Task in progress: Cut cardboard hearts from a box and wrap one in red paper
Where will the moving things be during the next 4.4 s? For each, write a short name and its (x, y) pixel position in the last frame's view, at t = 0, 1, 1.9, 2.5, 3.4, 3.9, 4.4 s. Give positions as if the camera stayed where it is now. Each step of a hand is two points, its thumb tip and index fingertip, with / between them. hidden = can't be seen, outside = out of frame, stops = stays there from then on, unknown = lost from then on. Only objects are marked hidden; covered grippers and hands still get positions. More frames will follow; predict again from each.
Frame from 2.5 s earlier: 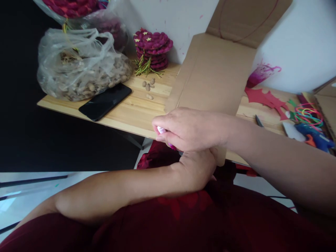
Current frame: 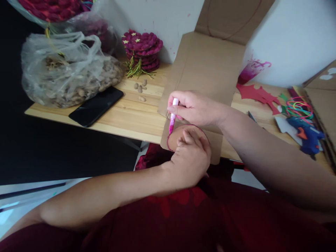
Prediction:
pink and white marker: (173, 115) (201, 108) (169, 114) (184, 111) (158, 114) (145, 132) (153, 140)
left hand: (203, 172)/(203, 136) (202, 174)/(203, 137) (206, 174)/(203, 136) (205, 173)/(203, 137) (206, 174)/(198, 145) (203, 163)/(204, 149) (206, 165)/(205, 147)
right hand: (170, 109)/(172, 112) (199, 101)/(200, 105) (165, 109)/(168, 115) (178, 106)/(180, 111) (157, 116)/(161, 120) (145, 135)/(152, 139) (149, 134)/(157, 140)

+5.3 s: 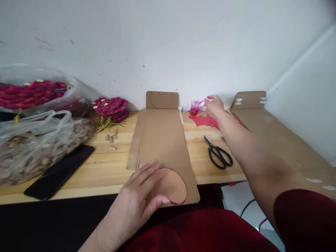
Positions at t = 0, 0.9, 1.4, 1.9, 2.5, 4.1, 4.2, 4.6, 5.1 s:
heart-shaped cardboard template: (168, 185) (164, 191) (165, 193) (165, 195) (165, 196) (217, 119) (216, 118) (232, 117) (218, 127)
left hand: (164, 198)/(164, 175) (137, 192)/(139, 187) (145, 202)/(140, 180) (146, 205)/(140, 180) (144, 207)/(140, 185) (130, 218)/(127, 203) (130, 218)/(128, 206) (142, 225)/(141, 217) (148, 219)/(150, 211)
right hand: (204, 100)/(205, 98) (183, 187)/(184, 184) (182, 206)/(183, 186) (182, 205)/(183, 186) (180, 200)/(181, 186) (225, 113)/(223, 114) (223, 111)/(222, 113) (225, 114)/(224, 116) (205, 167)/(210, 173)

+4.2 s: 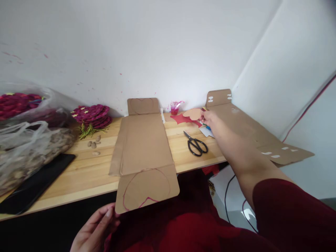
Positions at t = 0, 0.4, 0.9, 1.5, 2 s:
heart-shaped cardboard template: (194, 114) (206, 111) (192, 120) stops
left hand: (116, 211)/(115, 204) (128, 214)/(128, 211) (133, 207)/(136, 202) (114, 195)/(125, 188) (98, 190)/(125, 181)
right hand: (198, 107)/(198, 109) (200, 110)/(201, 111) (184, 155)/(188, 160) (166, 179)/(169, 181) (180, 157)/(178, 151)

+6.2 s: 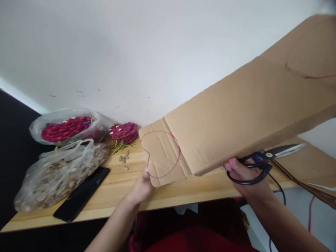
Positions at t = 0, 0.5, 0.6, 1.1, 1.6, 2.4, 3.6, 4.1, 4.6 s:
long cardboard panel with heart outlines: (236, 112) (264, 133) (262, 129) (236, 106) (200, 85) (191, 122) (195, 134) (191, 132) (192, 142)
black-handled scissors: (265, 158) (293, 166) (303, 167) (268, 158) (219, 193) (211, 191) (209, 193) (206, 191) (205, 196)
left hand: (168, 174)/(169, 164) (175, 134)/(176, 137) (186, 137)/(185, 141) (171, 105)/(170, 117) (140, 94)/(141, 110) (152, 115)/(146, 129) (161, 125)/(154, 136) (162, 128)/(154, 139) (165, 134)/(158, 144)
right hand: (230, 161)/(235, 167) (248, 171)/(247, 172) (248, 175)/(247, 169) (235, 166)/(239, 175) (211, 205)/(213, 200) (200, 199)/(202, 196) (199, 197)/(207, 207) (196, 197)/(209, 205) (194, 196)/(182, 199)

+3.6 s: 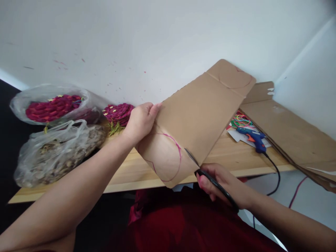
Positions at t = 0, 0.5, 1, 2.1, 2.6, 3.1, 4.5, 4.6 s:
long cardboard panel with heart outlines: (197, 115) (193, 113) (192, 124) (203, 130) (157, 38) (105, 56) (125, 76) (126, 74)
black-handled scissors: (207, 176) (204, 173) (203, 179) (213, 196) (211, 177) (201, 148) (197, 135) (198, 135)
left hand: (158, 104)/(151, 117) (159, 108)/(151, 120) (163, 115)/(155, 126) (173, 128)/(177, 131) (137, 97)/(143, 99) (130, 114)/(133, 112) (144, 118)/(141, 113) (144, 118)/(141, 113)
right hand: (197, 180)/(203, 188) (194, 179)/(205, 186) (192, 179)/(179, 180) (204, 204)/(195, 196) (202, 184)/(206, 188) (195, 150)/(192, 153) (191, 134)/(191, 142) (192, 133)/(192, 142)

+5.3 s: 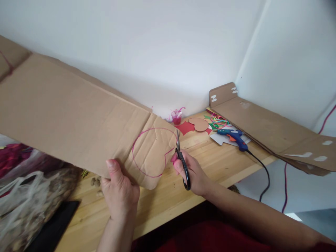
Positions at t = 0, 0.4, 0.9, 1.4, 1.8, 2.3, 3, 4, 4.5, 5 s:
long cardboard panel with heart outlines: (74, 113) (73, 114) (73, 114) (72, 112) (72, 110) (74, 108) (76, 104) (92, 105) (83, 95) hidden
black-handled scissors: (181, 157) (181, 158) (182, 158) (184, 162) (186, 164) (188, 168) (191, 174) (196, 180) (196, 184) (196, 189)
left hand: (110, 157)/(113, 151) (107, 158)/(113, 151) (110, 158)/(113, 151) (108, 159)/(111, 153) (105, 160)/(108, 153) (103, 161)/(106, 155) (103, 157)/(102, 151) (111, 160)/(107, 152) (111, 159)/(108, 152) unknown
right hand: (174, 160)/(176, 166) (175, 162)/(177, 166) (176, 160)/(178, 167) (178, 163)/(182, 170) (179, 166)/(187, 174) (180, 174)/(191, 180) (183, 181)/(193, 186) (190, 184)/(201, 195) (188, 191)/(202, 198) (186, 197)/(199, 202)

